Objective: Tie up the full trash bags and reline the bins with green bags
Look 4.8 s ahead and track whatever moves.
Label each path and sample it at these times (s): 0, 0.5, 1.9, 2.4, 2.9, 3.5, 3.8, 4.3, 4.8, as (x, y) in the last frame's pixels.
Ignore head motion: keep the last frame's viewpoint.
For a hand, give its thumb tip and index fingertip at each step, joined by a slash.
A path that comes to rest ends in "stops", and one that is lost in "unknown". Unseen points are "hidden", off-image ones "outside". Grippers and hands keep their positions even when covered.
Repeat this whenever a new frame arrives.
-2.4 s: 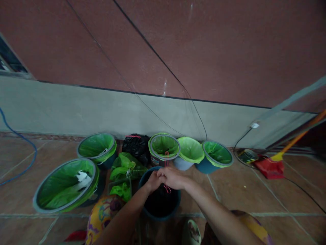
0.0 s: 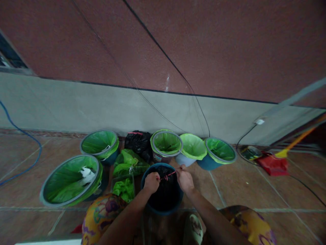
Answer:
left hand: (158, 180)/(160, 182) (162, 170)/(163, 175) (162, 173)/(166, 175) unknown
right hand: (179, 172)/(176, 174) (172, 169)/(172, 169) (163, 177)/(165, 176) (162, 178)/(163, 177) (162, 179)/(163, 179) (164, 182)/(161, 183) (165, 183)/(165, 181) stops

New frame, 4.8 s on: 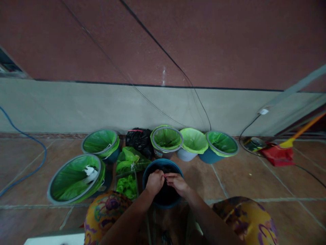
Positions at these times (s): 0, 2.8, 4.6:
black trash bag with red drawstring: (165, 192) (135, 150) (127, 154)
left hand: (162, 176)/(163, 178) (127, 158)/(121, 163) (123, 186)/(121, 180)
right hand: (166, 180)/(164, 177) (145, 150)/(147, 140) (131, 171)/(128, 169)

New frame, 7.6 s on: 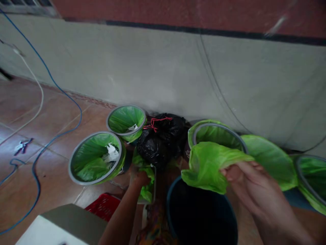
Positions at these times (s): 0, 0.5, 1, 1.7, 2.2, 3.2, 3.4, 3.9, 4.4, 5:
green bin liner bag: (211, 167) outside outside outside outside outside hidden outside hidden outside
right hand: (231, 160)/(238, 174) (312, 212)/(279, 199) outside outside outside outside unknown

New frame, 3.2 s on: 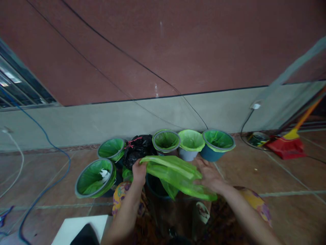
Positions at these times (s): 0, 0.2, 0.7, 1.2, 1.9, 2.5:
green bin liner bag: (176, 177) (176, 182) (179, 179) (186, 178) (181, 174) (178, 174)
right hand: (195, 182)/(193, 162) (174, 172)/(172, 157) (210, 156)/(203, 151) (222, 169)/(215, 160) (219, 164)/(214, 160) (217, 177)/(210, 173)

